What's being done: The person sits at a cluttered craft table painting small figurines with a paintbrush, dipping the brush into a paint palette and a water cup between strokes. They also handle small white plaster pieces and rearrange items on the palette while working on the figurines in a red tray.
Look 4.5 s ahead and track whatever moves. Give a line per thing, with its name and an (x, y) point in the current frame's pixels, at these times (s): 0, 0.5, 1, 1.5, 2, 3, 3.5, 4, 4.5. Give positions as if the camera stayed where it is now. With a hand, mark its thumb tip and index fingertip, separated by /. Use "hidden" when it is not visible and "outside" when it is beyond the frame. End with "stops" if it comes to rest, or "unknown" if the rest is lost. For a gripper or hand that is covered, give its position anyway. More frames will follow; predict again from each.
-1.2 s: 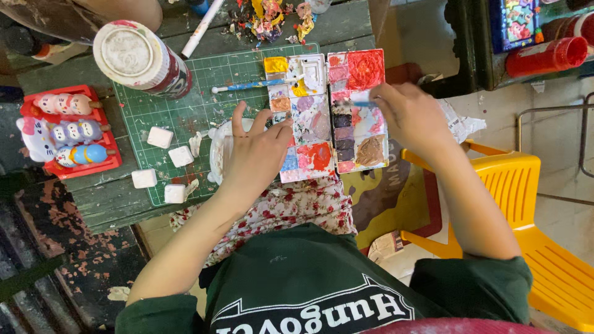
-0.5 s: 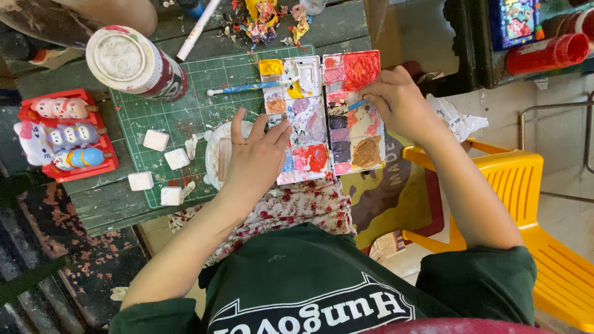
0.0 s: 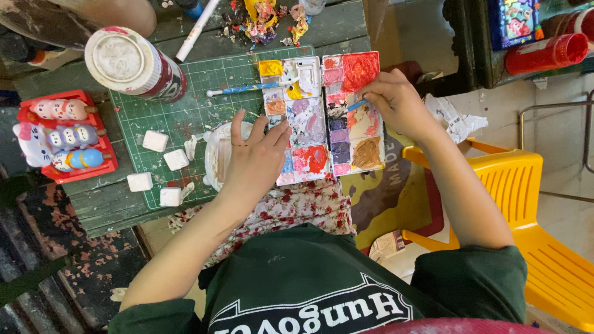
blue-handled scraping tool: (358, 105) (367, 112) (374, 111) (318, 31) (294, 26) (380, 128) (365, 111) (363, 116) (380, 110)
left hand: (281, 146)/(284, 131) (280, 147)/(285, 131) (282, 144)/(288, 128) (263, 100)/(262, 84) (249, 56)/(246, 40) (288, 153)/(293, 136) (282, 154)/(289, 134) stops
right hand: (367, 97)/(361, 95) (380, 104)/(374, 103) (391, 103)/(385, 99) (331, 35)/(329, 29) (302, 29)/(307, 24) (382, 131)/(386, 124) (366, 115)/(372, 108) (369, 118)/(371, 111) (386, 114)/(391, 108)

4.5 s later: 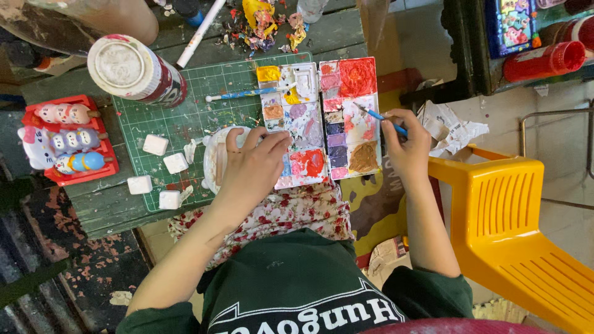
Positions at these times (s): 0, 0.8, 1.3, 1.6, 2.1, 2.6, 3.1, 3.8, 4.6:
blue-handled scraping tool: (379, 117) (362, 107) (362, 104) (358, 104) (360, 107) (365, 110) (353, 105) (362, 104) (351, 114)
right hand: (386, 120)/(390, 115) (368, 111)/(371, 106) (372, 107)/(373, 102) (367, 112)/(365, 101) (370, 110)/(368, 103) (370, 111)/(370, 106) (365, 106)/(364, 101) (360, 109)/(359, 108) (353, 118)/(358, 116)

